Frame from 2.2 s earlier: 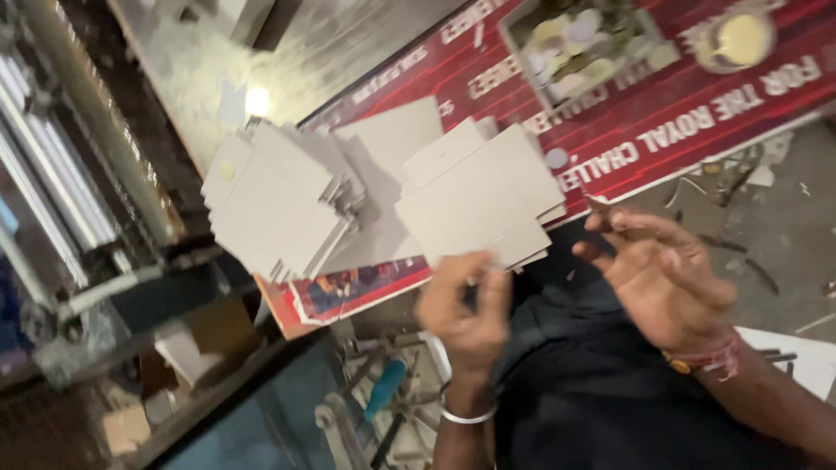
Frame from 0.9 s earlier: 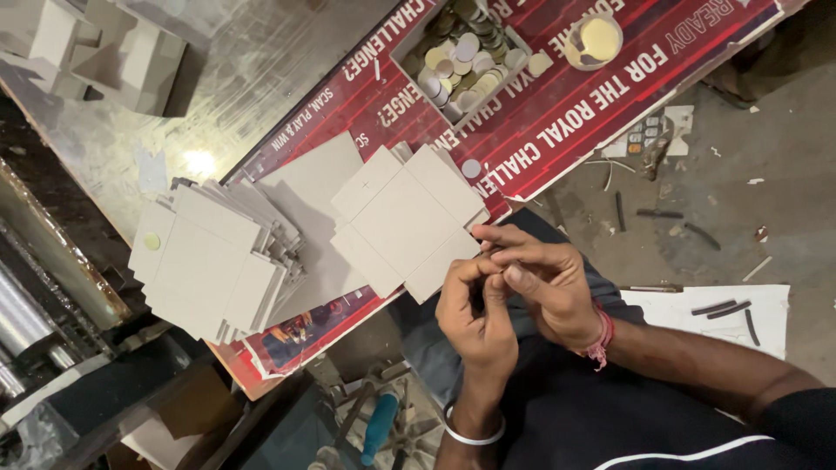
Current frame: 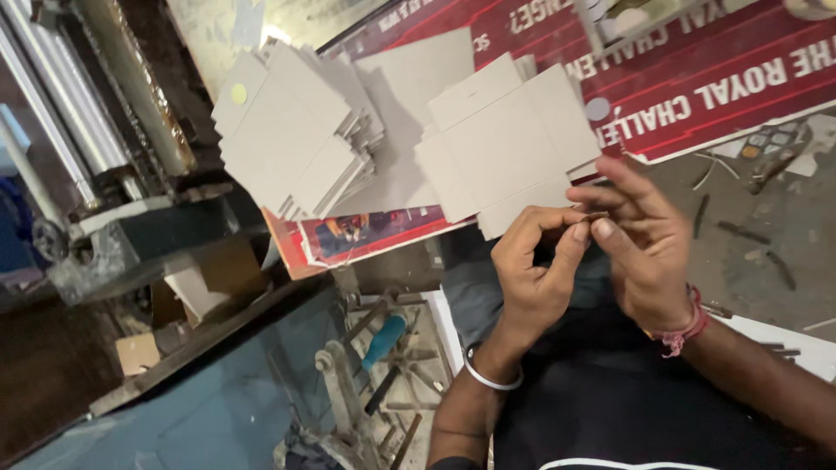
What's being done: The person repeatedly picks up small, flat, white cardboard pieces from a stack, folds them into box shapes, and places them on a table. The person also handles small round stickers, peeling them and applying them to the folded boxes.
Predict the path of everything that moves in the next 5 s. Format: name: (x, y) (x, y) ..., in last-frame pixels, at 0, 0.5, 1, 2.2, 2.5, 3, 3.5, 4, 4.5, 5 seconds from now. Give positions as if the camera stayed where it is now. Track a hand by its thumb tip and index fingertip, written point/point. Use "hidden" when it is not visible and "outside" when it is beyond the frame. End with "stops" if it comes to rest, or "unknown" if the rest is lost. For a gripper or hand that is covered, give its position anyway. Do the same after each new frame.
small round yellowish sticker disc: (592, 215) (590, 215) (609, 220) (599, 216) (606, 209) (620, 243) (585, 216) (522, 211) (460, 95) (471, 96)
left hand: (581, 223)/(579, 217) (569, 232)/(552, 211) (589, 250)/(588, 218) (600, 278)/(581, 222) (593, 278)/(576, 216) (563, 293)/(615, 228) (583, 243)/(571, 215) (519, 211)/(511, 188) (478, 106)/(462, 79) (476, 111)/(459, 74)
right hand: (601, 225)/(601, 183) (605, 220)/(606, 215) (613, 221)/(613, 223) (608, 222)/(612, 225) (612, 220)/(617, 222) (611, 234)/(608, 234) (595, 223)/(601, 227) (566, 212)/(564, 187) (548, 159)/(548, 148) (547, 158)/(547, 152)

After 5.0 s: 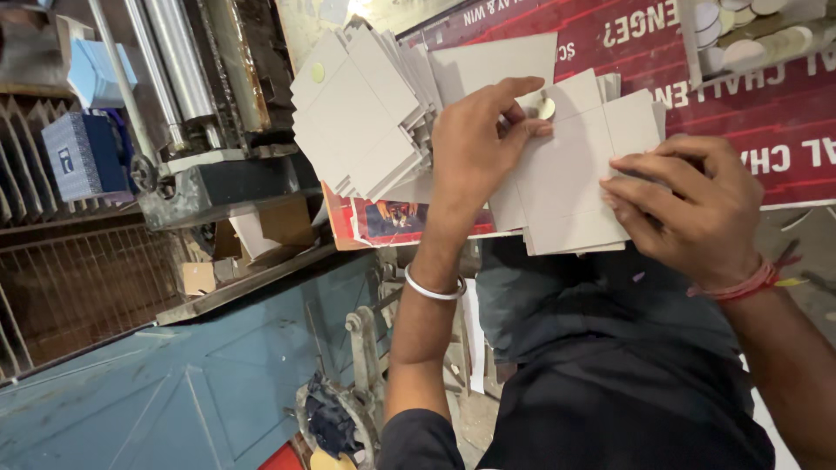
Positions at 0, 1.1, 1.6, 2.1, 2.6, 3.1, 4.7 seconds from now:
flat white cardboard box blank: (564, 167) (564, 167) (564, 167) (559, 183) (582, 182) (405, 149) (349, 120)
small round yellowish sticker disc: (546, 108) (547, 109) (546, 110) (542, 110) (576, 97) (366, 85) (319, 69)
flat white cardboard box blank: hidden hidden hidden hidden hidden (573, 168) (541, 170)
left hand: (548, 125)/(538, 85) (569, 151)/(543, 103) (582, 162)/(529, 88) (536, 205)/(463, 162) (532, 212)/(467, 167) (384, 190)/(338, 170) (477, 188)/(470, 190)
right hand: (613, 188)/(614, 182) (609, 191)/(610, 185) (614, 189)/(612, 184) (613, 190)/(619, 157) (622, 189)/(646, 151) (605, 204)/(636, 158) unknown

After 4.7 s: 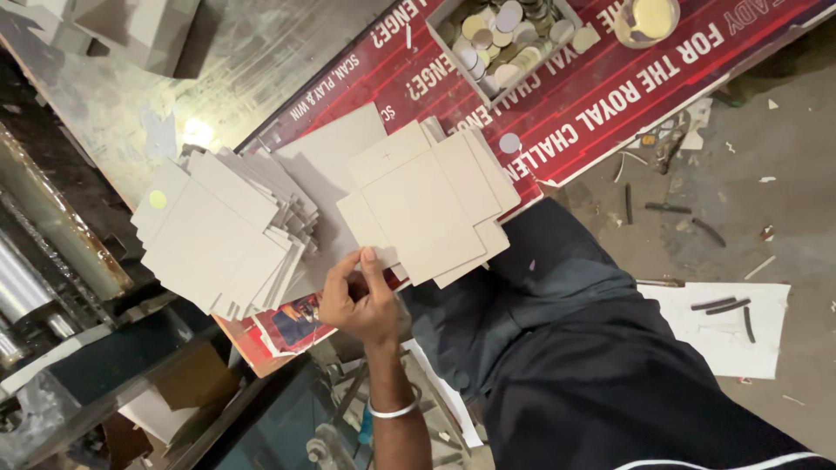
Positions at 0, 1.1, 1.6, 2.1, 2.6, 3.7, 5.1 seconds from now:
small round sticker disc: hidden (532, 262) (519, 263) (526, 265) (531, 263) (537, 256) (506, 274)
left hand: (365, 247)/(360, 252) (511, 267)/(479, 238) (518, 272)/(507, 266) (506, 278)/(477, 249) (525, 281)/(518, 262) (552, 291)/(529, 256) (500, 271)/(492, 275)

